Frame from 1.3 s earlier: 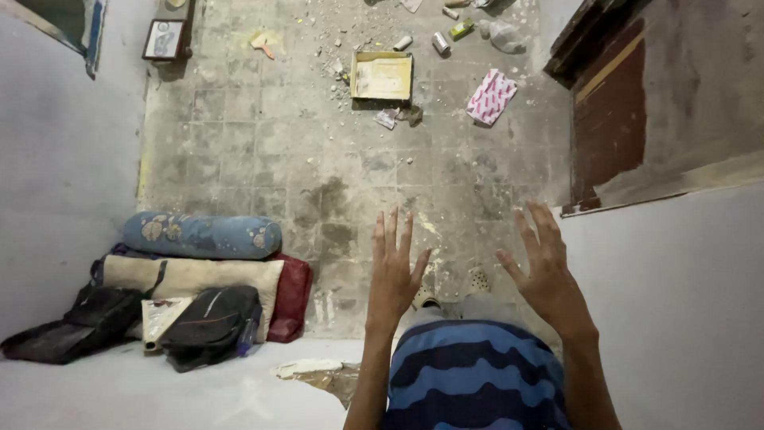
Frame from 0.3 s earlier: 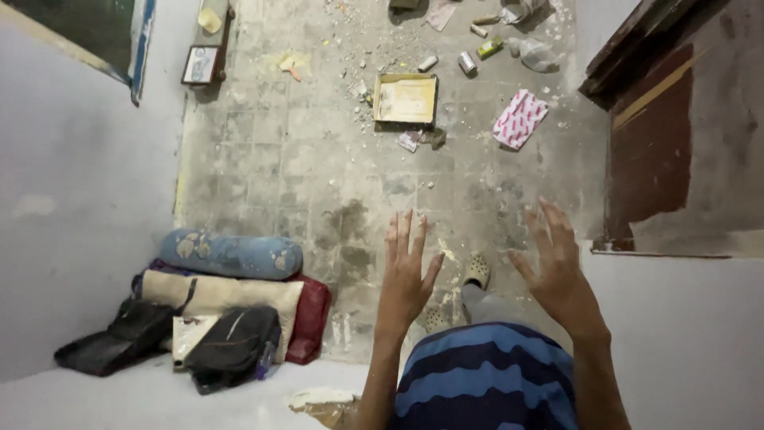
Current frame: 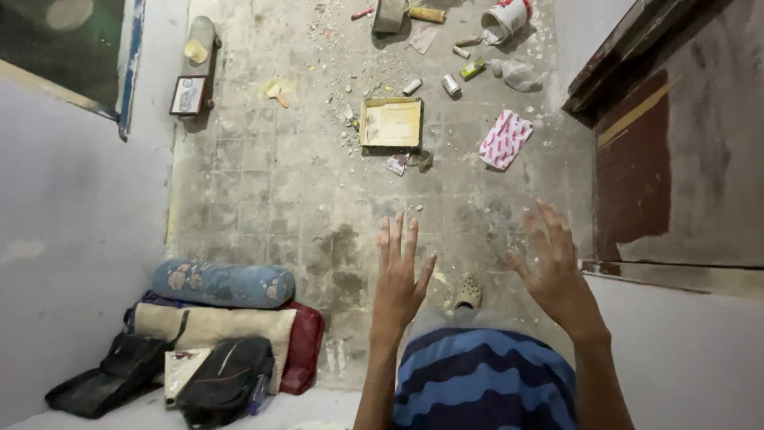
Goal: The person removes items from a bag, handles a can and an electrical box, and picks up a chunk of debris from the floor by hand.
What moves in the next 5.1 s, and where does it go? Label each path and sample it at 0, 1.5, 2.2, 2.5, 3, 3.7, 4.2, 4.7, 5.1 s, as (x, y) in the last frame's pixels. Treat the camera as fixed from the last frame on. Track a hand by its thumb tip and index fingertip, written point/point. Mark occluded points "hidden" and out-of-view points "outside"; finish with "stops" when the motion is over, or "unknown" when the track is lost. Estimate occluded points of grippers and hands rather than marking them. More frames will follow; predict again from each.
white paper wrapper with pink print: (505, 140) (505, 140) (505, 140) (505, 140) (505, 140) (505, 136) (533, 52) outside outside
left hand: (435, 257)/(414, 218) (433, 38)/(426, 1) (490, 16)/outside (476, 58)/(474, 36) (475, 112)/(476, 94) (474, 109)/(477, 95) (501, 36)/(505, 17) outside outside
right hand: (508, 256)/(524, 213) (526, 16)/outside (560, 19)/outside (527, 68)/(555, 48) (489, 129)/(513, 112) (500, 143)/(506, 135) (541, 41)/(544, 49) outside outside

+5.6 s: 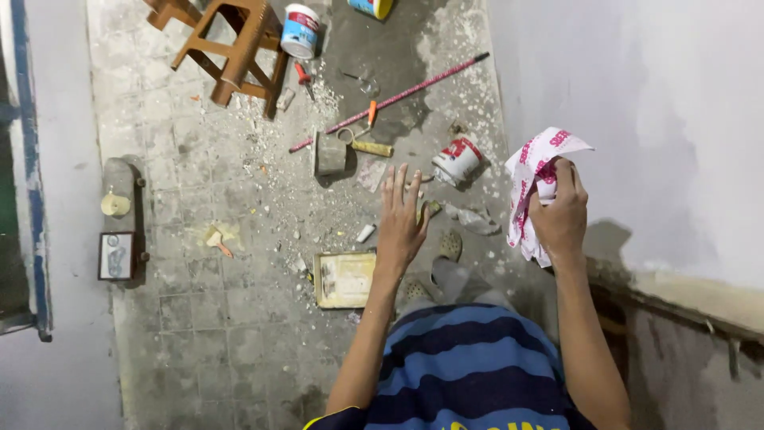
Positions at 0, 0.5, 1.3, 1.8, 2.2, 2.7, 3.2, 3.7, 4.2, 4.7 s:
white paper wrapper with pink print: (537, 189) (555, 77) outside outside outside outside outside outside outside outside
left hand: (429, 207)/(417, 171) (436, 105)/(422, 62) outside outside outside outside outside outside outside outside
right hand: (539, 185)/(552, 160) (554, 72)/(566, 42) outside outside outside outside outside outside outside outside

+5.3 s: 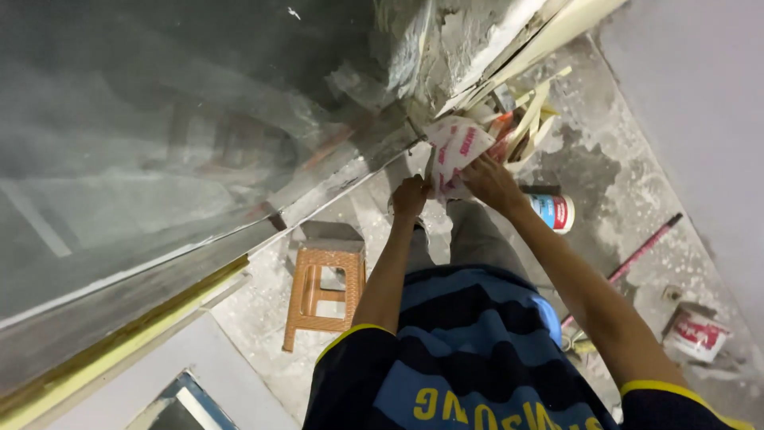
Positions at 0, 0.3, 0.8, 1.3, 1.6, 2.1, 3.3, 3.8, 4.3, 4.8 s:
white paper wrapper with pink print: (455, 153) (454, 151) (430, 161) (425, 165) (423, 159) (421, 158) (426, 172) (417, 172) (456, 147) (456, 147)
cream tote bag with green logo: (492, 143) (488, 150) (476, 150) (470, 154) (469, 156) (468, 156) (467, 153) (463, 157) (465, 156) (497, 128)
left hand: (429, 186)/(422, 185) (427, 184)/(422, 190) (411, 184)/(417, 181) (407, 179)/(411, 181) (403, 177)/(408, 182) (407, 181)/(409, 184) (404, 182)/(404, 187) (397, 173)/(397, 178) (403, 172)/(399, 169) (475, 168)/(473, 148)
right hand: (465, 179)/(462, 172) (461, 172)/(454, 163) (430, 182)/(434, 177) (427, 187)/(430, 189) (434, 195)/(428, 192) (416, 187)/(416, 185) (412, 200)/(414, 197) (409, 186)/(412, 186) (434, 214)/(434, 191) (504, 210)/(508, 183)

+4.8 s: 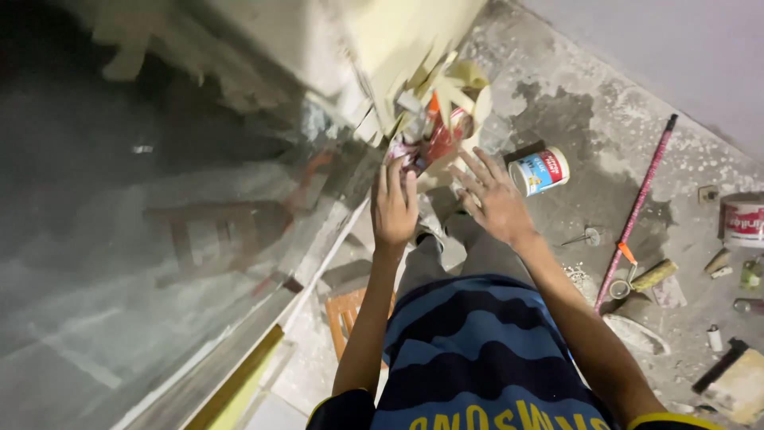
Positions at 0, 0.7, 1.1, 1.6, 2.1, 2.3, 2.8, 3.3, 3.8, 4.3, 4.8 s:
left hand: (412, 173)/(403, 156) (616, 131)/(626, 85) outside outside outside outside outside outside outside outside (739, 282)/(754, 299)
right hand: (463, 196)/(454, 171) (652, 181)/(686, 149) (736, 224)/outside outside outside outside outside outside outside outside (695, 297)/(690, 314)

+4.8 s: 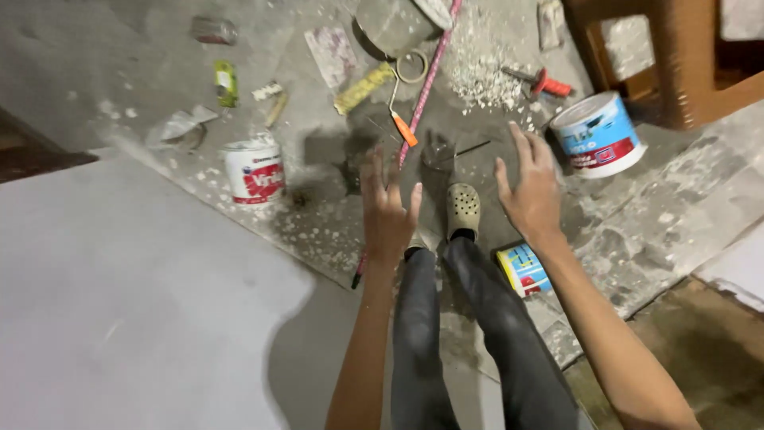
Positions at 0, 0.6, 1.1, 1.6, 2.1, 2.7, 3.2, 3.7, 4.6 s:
clear plastic cup with black straw: (442, 153) (440, 154) (450, 155) (576, 212) outside outside outside outside outside
left hand: (419, 186)/(394, 154) (411, 178)/(399, 153) (423, 191)/(409, 165) (486, 238)/(465, 188) outside unknown
right hand: (500, 162)/(515, 125) (452, 164)/(465, 156) (469, 165)/(473, 162) (618, 239)/(625, 231) outside outside outside outside outside

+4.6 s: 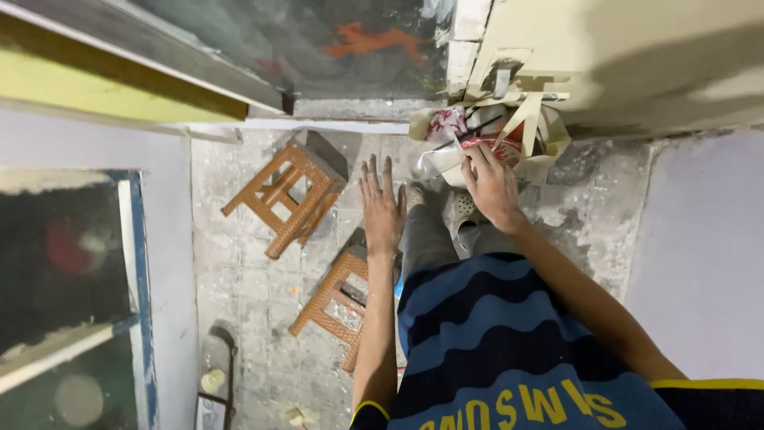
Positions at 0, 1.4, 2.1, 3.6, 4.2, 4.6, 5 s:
clear plastic cup with black straw: (443, 158) (438, 119) (436, 124) hidden hidden hidden hidden
cream tote bag with green logo: (499, 143) (489, 150) (473, 143) (497, 145) (497, 145) (497, 145) hidden
left hand: (404, 187)/(386, 158) (416, 129)/(414, 135) (402, 129)/(403, 133) (530, 212)/(557, 182) (650, 343)/(699, 338) (698, 399)/(749, 408) outside
right hand: (464, 161)/(466, 155) (447, 133)/(445, 114) (425, 141)/(430, 117) (567, 280)/(585, 274) (616, 391)/(648, 402) outside outside

